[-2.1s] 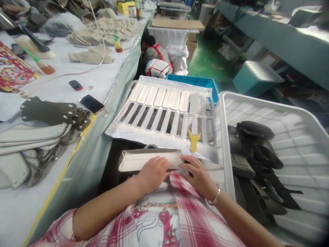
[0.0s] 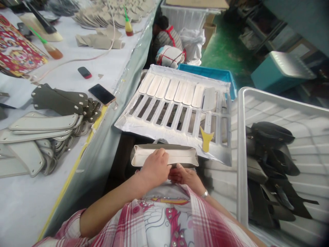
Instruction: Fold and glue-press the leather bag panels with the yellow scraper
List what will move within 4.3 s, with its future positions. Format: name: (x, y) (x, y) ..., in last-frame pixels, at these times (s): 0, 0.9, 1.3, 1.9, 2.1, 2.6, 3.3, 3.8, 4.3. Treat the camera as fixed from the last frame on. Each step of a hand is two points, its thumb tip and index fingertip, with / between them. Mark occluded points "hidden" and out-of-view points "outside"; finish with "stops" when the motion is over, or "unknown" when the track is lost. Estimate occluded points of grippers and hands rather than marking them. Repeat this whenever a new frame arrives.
olive leather bag with cream base: (164, 155) (161, 156) (160, 156) (158, 155) (160, 154) (166, 161) (176, 161) (171, 159) (169, 159)
yellow scraper: (206, 139) (206, 139) (206, 139) (206, 139) (206, 139) (206, 139) (208, 139) (208, 132) (200, 162)
left hand: (169, 166)/(166, 163) (140, 162)/(138, 162) (132, 161)/(132, 165) (128, 162)/(130, 155) (130, 161)/(129, 144) (141, 163)/(136, 149) (176, 173)/(178, 149) (186, 177)/(187, 147) (201, 144)/(198, 154)
right hand: (175, 162)/(171, 173) (157, 161)/(151, 171) (150, 161)/(142, 171) (134, 159)/(128, 171) (133, 157)/(126, 172) (210, 152)/(207, 157) (211, 138)/(214, 141) (209, 135)/(208, 136) (207, 147)/(206, 158)

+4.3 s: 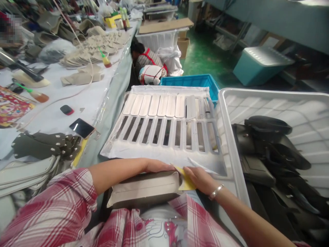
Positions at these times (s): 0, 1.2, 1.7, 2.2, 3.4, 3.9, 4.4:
olive leather bag with cream base: (145, 189) (144, 193) (147, 194) (151, 194) (140, 192) (140, 191) (136, 192)
yellow scraper: (186, 180) (184, 179) (191, 173) (195, 181) (187, 195) (186, 197) (184, 193)
left hand: (175, 166)/(179, 175) (168, 172)/(173, 175) unknown
right hand: (184, 167)/(187, 179) (169, 167)/(176, 172) (180, 163)/(185, 172) (189, 176)/(190, 187) (186, 200)/(186, 198) (181, 197)/(180, 196) (180, 193)/(181, 192)

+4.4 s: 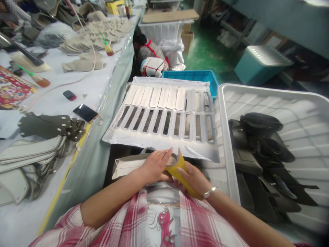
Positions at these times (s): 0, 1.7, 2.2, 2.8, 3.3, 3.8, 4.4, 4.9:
olive leather bag with cream base: (140, 167) (140, 167) (139, 168) (141, 166) (141, 168) (142, 174) (140, 170) (145, 166)
yellow scraper: (181, 172) (188, 156) (197, 150) (183, 142) (186, 140) (157, 146) (129, 150) (116, 152)
left hand: (170, 179)/(173, 148) (173, 176)/(171, 154) (175, 179)/(171, 154) (175, 178)/(173, 154) (175, 178)/(171, 154) (110, 171)/(112, 157) (96, 165)/(119, 159) (104, 166)/(121, 164)
right hand: (178, 167)/(179, 168) (179, 153)/(177, 151) (183, 147)/(182, 146) (175, 144)/(175, 144) (177, 138)/(176, 139) (151, 150)/(156, 149) (115, 149)/(126, 149) (99, 161)/(111, 154)

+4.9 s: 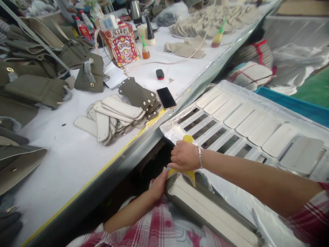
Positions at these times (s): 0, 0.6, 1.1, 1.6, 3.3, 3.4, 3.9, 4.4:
olive leather bag with cream base: (210, 211) (211, 210) (210, 207) hidden (201, 213) (198, 209) (199, 217) (196, 217)
yellow scraper: (187, 168) (188, 172) (189, 171) (191, 176) hidden outside (208, 173) (196, 199)
left hand: (164, 167)/(173, 173) (169, 173)/(168, 186) (168, 173)/(168, 185) unknown
right hand: (168, 166)/(177, 162) (169, 169)/(176, 165) (170, 169)/(177, 165) (173, 168)/(181, 167) unknown

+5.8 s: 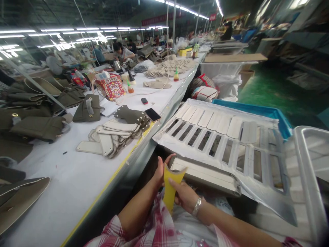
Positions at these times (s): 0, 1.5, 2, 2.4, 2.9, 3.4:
olive leather bag with cream base: (205, 176) (210, 172) (204, 174) (208, 176) (205, 173) (202, 170)
yellow scraper: (171, 185) (181, 177) (182, 180) (182, 182) (299, 173) (261, 161)
left hand: (159, 155)/(174, 154) (181, 155)/(181, 153) (193, 159)/(185, 161) (193, 154)/(188, 152) (244, 200)/(242, 174) (244, 198)/(239, 174)
right hand: (169, 178)/(165, 187) (177, 173)/(175, 184) unknown

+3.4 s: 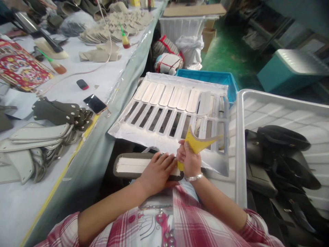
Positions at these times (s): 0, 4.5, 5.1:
olive leather bag with cream base: (144, 167) (150, 163) (150, 163)
yellow scraper: (194, 145) (204, 155) (204, 155)
olive leather panel with metal studs: hidden (104, 246) (147, 184)
right hand: (186, 142)/(182, 144) (149, 239)/(154, 185) (181, 184)/(187, 193)

